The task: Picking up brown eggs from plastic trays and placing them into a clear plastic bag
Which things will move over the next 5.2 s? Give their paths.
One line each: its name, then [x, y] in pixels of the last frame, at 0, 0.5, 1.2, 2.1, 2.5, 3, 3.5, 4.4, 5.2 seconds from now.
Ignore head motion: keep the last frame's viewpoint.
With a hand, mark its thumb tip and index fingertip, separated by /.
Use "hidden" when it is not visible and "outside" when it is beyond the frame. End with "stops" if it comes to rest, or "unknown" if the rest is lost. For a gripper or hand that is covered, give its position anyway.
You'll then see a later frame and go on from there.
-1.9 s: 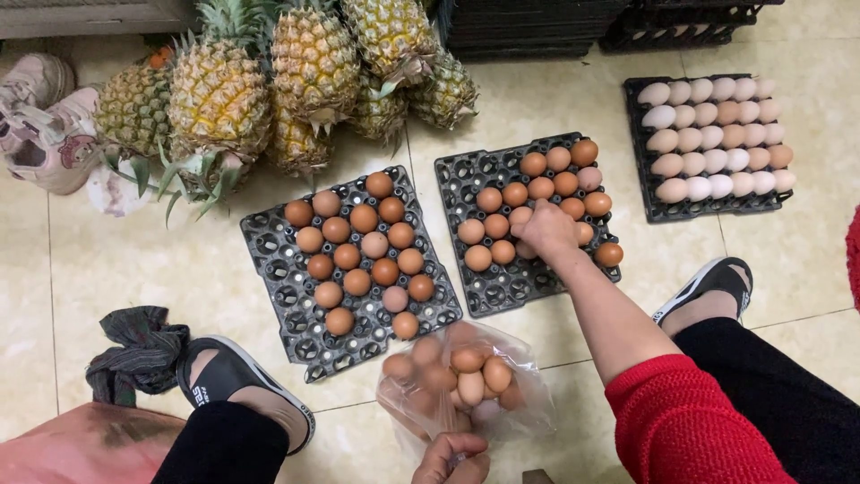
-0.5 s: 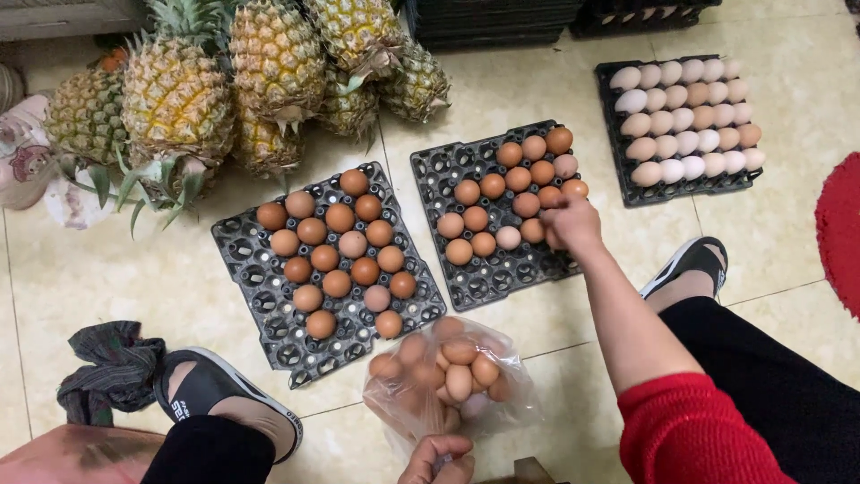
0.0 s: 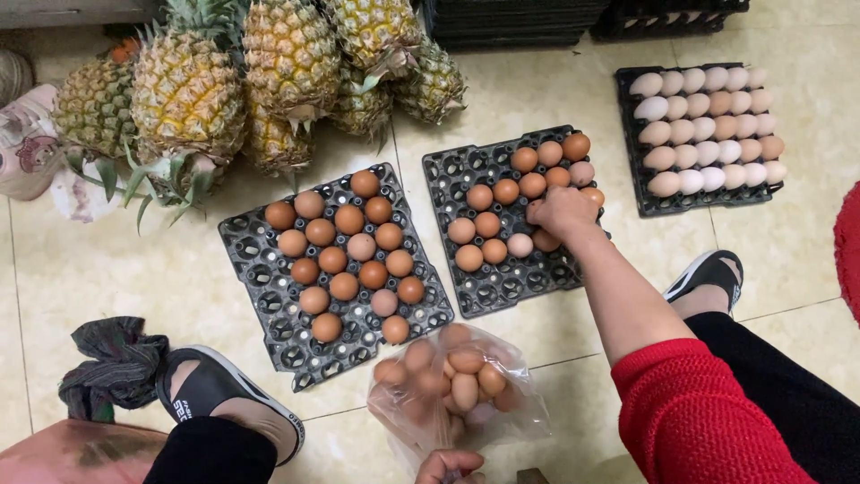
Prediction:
clear plastic bag of eggs: [452, 394] [451, 395] [463, 395] [454, 403] [454, 402] [448, 402] [450, 420] [457, 438] [442, 412]
light brown egg: [564, 256] [557, 265] [554, 300] hidden hidden hidden [538, 340] hidden hidden
dark brown egg: [536, 210] [540, 229] [534, 260] hidden hidden hidden [490, 320] hidden hidden
light brown egg: [461, 230] [461, 230] [461, 230] [461, 235] [461, 237] [467, 237] [516, 292] hidden hidden
right hand: [538, 207]/[550, 210] [552, 233]/[534, 222] [552, 274]/[537, 239] [467, 233]/[465, 221] [464, 237]/[469, 226] [475, 260]/[470, 223] [543, 300]/[494, 290] [429, 397]/[421, 378] [379, 394]/[400, 373]

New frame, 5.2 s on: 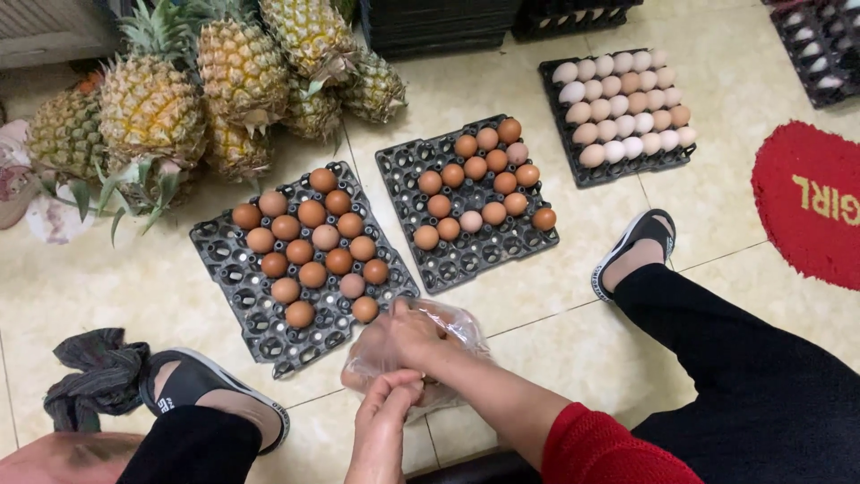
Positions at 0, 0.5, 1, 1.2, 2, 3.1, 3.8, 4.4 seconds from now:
clear plastic bag of eggs: [414, 352] [413, 349] [419, 351] [423, 348] [421, 352] [423, 381] [423, 380] [427, 370]
tan egg: [426, 238] [426, 238] [426, 238] [430, 243] [450, 265] hidden hidden hidden
left hand: [410, 391]/[418, 381] [412, 390]/[420, 379] [418, 393]/[426, 383] [425, 394]/[434, 386] [410, 393]/[424, 379] [426, 407]/[439, 398] [428, 409]/[439, 395] [429, 400]/[441, 391]
right hand: [358, 351]/[378, 337] [391, 340]/[387, 329] [436, 272]/[426, 242] [434, 249]/[408, 224] [467, 245]/[446, 247] [443, 405]/[440, 407] [453, 411]/[440, 409] [482, 361]/[462, 311]

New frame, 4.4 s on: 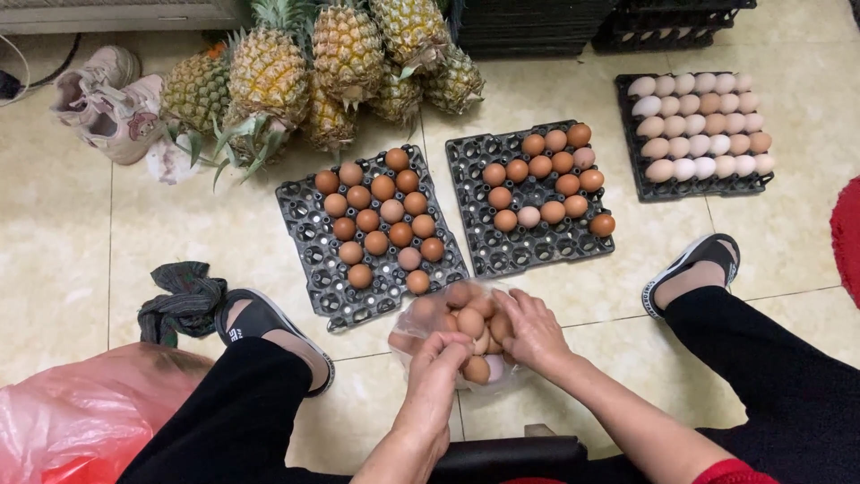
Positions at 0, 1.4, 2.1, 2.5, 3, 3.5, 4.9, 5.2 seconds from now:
right hand: [510, 342]/[497, 292] [554, 326]/[543, 299] [516, 332]/[493, 300] [500, 350]/[480, 319] [500, 343]/[476, 316] [499, 338]/[476, 317] stops

